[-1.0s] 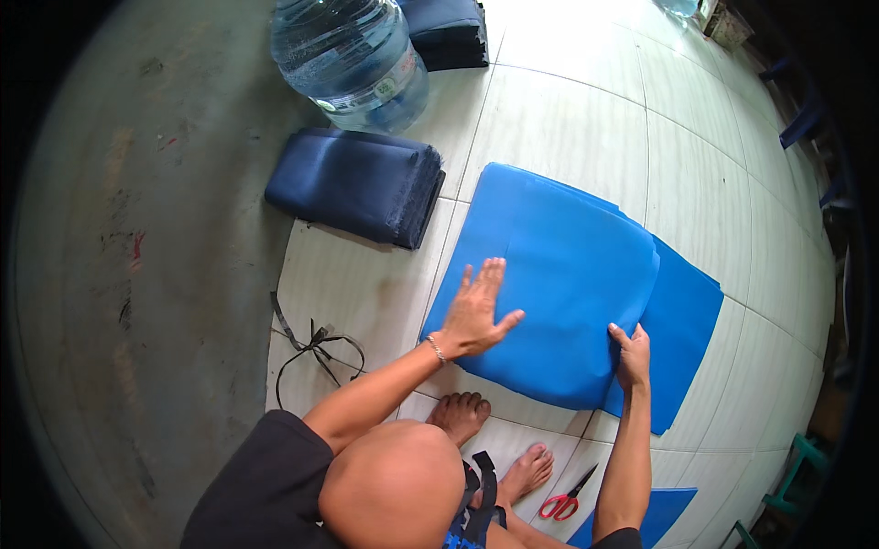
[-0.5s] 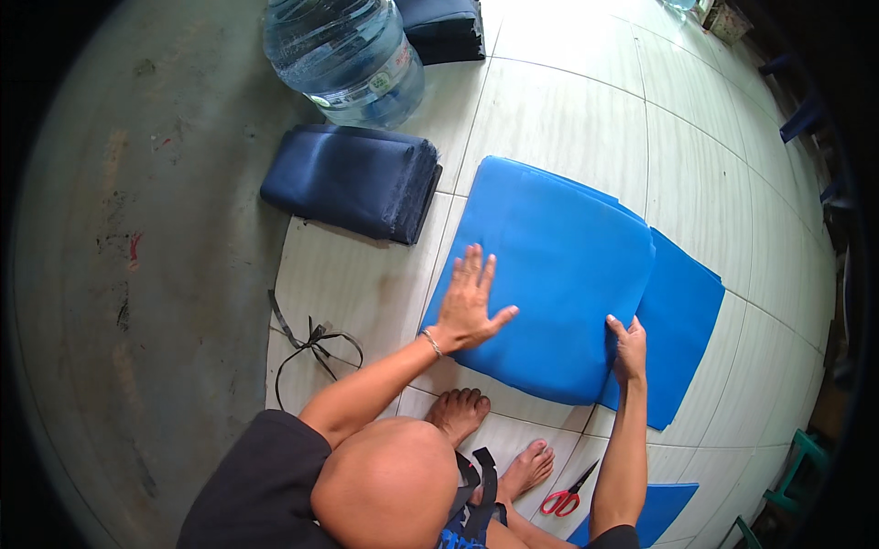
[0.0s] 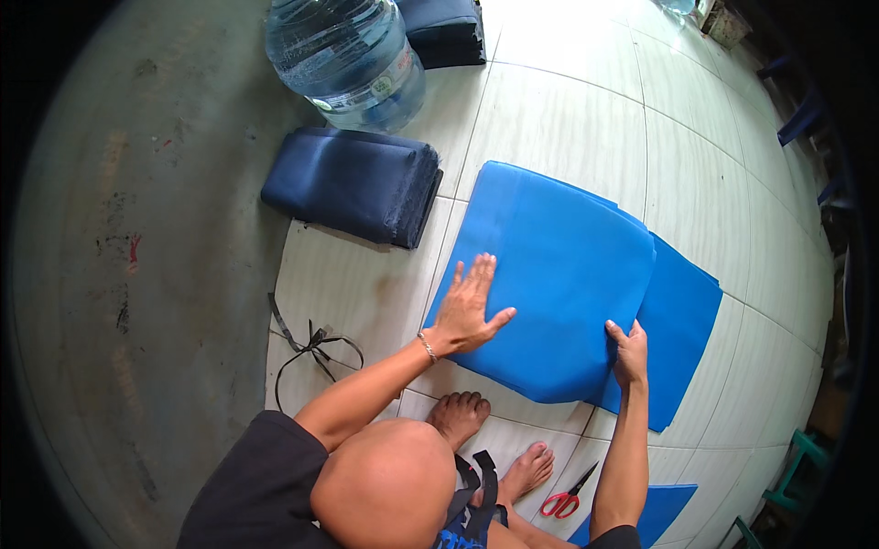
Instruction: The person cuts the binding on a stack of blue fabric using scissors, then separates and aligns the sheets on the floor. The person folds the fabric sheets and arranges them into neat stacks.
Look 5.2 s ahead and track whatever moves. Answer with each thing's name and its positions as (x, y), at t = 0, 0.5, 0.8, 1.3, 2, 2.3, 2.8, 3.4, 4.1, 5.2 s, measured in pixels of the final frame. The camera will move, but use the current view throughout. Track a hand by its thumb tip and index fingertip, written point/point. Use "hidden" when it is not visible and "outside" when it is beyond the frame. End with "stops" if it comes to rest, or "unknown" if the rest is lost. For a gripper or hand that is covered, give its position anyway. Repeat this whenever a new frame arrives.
bright blue fabric sheets: (552, 280) (551, 281) (554, 280) (556, 280) (565, 283) (567, 282) (557, 282) (632, 326) (659, 339) (670, 332)
bright blue fabric sheets: hidden hidden hidden hidden hidden hidden hidden (521, 278) (521, 278) (544, 281)
left hand: (513, 317)/(487, 258) (517, 309)/(493, 253) (512, 306)/(488, 249) (506, 305)/(482, 252) (517, 306)/(492, 252) (503, 298)/(478, 249) (499, 295)/(479, 250) (481, 299)/(469, 254) (478, 299)/(467, 252) (504, 314)/(487, 262)
right hand: (609, 319)/(612, 308) (609, 324)/(612, 311) (609, 321)/(613, 309) (612, 325)/(615, 312) (606, 328)/(612, 309) (620, 332)/(625, 314) (602, 318)/(608, 303) (666, 361)/(674, 344) (704, 358)/(721, 349) (605, 313)/(607, 305)

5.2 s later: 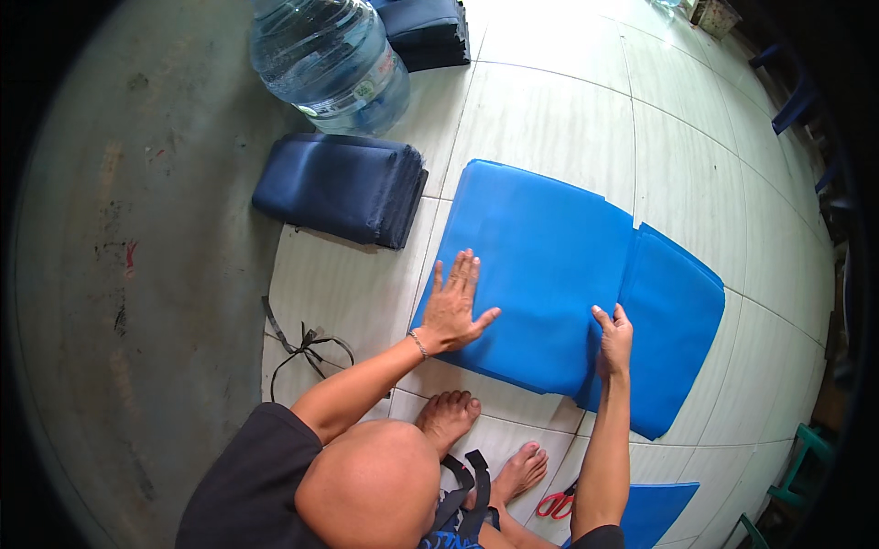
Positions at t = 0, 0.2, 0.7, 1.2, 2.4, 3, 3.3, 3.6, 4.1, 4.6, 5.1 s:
bright blue fabric sheets: (534, 279) (535, 278) (549, 280) (550, 280) (690, 348) (683, 347) (663, 346) stops
pale blue fabric sheet: hidden hidden hidden hidden (519, 276) (519, 276) (519, 276) (519, 276) (523, 275) (540, 283) (658, 314)
left hand: (492, 312)/(474, 260) (485, 302)/(460, 251) (489, 306)/(465, 252) (483, 304)/(464, 253) (475, 302)/(467, 259) (478, 302)/(469, 258) (484, 304)/(473, 259) (478, 306)/(460, 259) (473, 301)/(448, 257) (495, 312)/(474, 269) (557, 287)/(559, 272)
right hand: (596, 309)/(598, 301) (595, 310)/(596, 298) (594, 312)/(601, 296) (596, 318)/(601, 307) (698, 384)/(702, 367) (682, 416)/(693, 390) (695, 390)/(715, 369) (574, 322)/(582, 309) (570, 319)/(577, 314) (601, 321)/(597, 319) (667, 310)/(666, 294)

